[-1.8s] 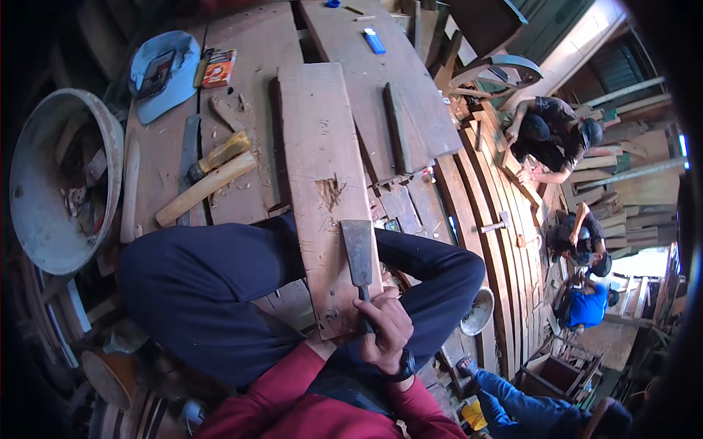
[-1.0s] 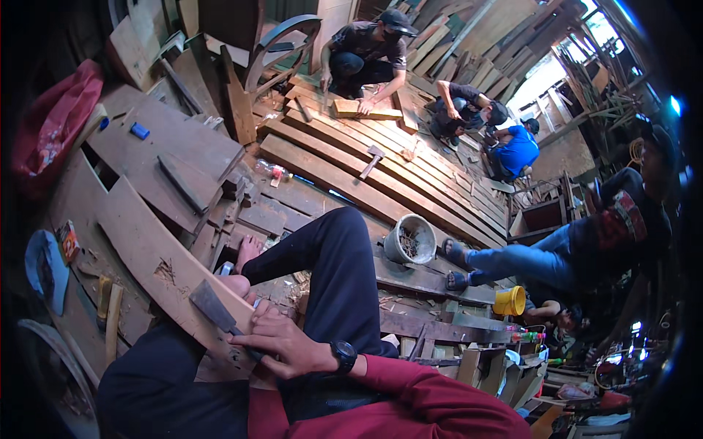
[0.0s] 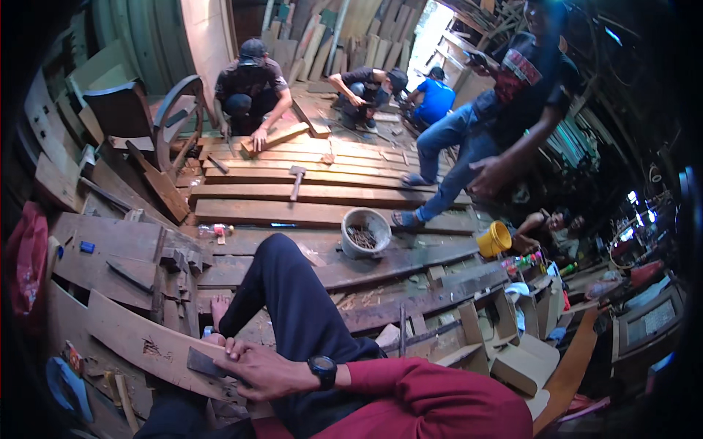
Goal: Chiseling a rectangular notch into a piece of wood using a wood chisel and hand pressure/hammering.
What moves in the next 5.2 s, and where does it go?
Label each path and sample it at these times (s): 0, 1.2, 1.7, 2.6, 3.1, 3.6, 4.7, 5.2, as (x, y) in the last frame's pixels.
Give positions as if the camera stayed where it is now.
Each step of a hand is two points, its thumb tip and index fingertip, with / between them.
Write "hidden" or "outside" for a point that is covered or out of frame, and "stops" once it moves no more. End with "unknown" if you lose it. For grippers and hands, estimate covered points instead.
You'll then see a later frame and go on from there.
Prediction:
wooden plank with a rough notch: (152, 348) (174, 344) (192, 340) (186, 338) hidden hidden (170, 344) (171, 342)
wide-bladed metal chisel: (214, 368) (228, 359) (217, 350) (211, 345) (201, 345) (201, 346) (237, 357) (201, 347)
left hand: (204, 352)/(218, 348) (243, 337)/(258, 342) (283, 340)/(278, 327) (262, 335)/(253, 326) unknown
right hand: (242, 388)/(217, 360) (260, 370)/(225, 359) (251, 360)/(218, 351) (247, 362)/(209, 349) (224, 353)/(203, 344) (222, 353)/(202, 346) (266, 364)/(239, 356) (228, 357)/(202, 347)

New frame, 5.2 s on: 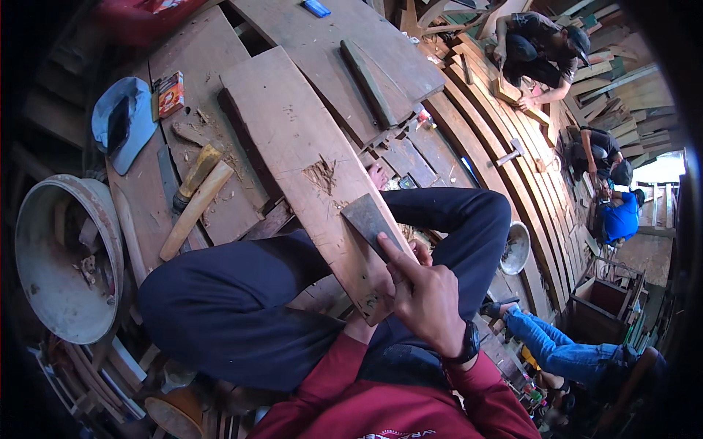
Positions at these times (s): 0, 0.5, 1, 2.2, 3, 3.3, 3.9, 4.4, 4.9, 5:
wooden plank with a rough notch: (320, 178) (321, 175) (322, 174) (319, 174) (325, 175) (328, 177) (327, 179) (363, 173) (358, 171) (352, 171)
wide-bladed metal chisel: (380, 235) (378, 230) (375, 230) (374, 230) (400, 261) (405, 271) (399, 272) (407, 276) (398, 275) (395, 275)
left hand: (400, 253)/(420, 248) (400, 251)/(418, 244) (398, 251)/(417, 243) (392, 251)/(412, 242) (399, 244)/(417, 249) (407, 245)/(413, 264) (423, 255)/(412, 275) (415, 257)/(417, 278) (411, 255)/(410, 276) (414, 254)/(409, 276)
right hand: (397, 272)/(383, 237) (395, 267)/(381, 233) (397, 270)/(379, 231) (395, 269)/(377, 232) (417, 296)/(407, 260) (416, 308)/(408, 272) (400, 309)/(400, 272) (403, 310)/(409, 273) (397, 313)/(400, 277) (396, 312)/(398, 275)

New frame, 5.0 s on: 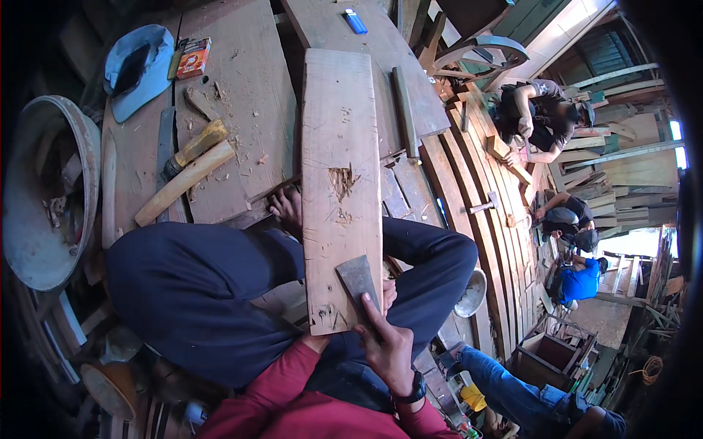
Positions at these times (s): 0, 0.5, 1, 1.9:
wooden plank with a rough notch: (342, 187) (333, 186) (336, 185) (317, 182)
left hand: (381, 278)/(374, 297) (382, 270)/(378, 295) (347, 258)/(367, 262) (339, 268)/(353, 272)
right hand: (357, 329)/(367, 293) (368, 327)/(371, 293) (375, 341)/(371, 316) (382, 341)/(376, 326)

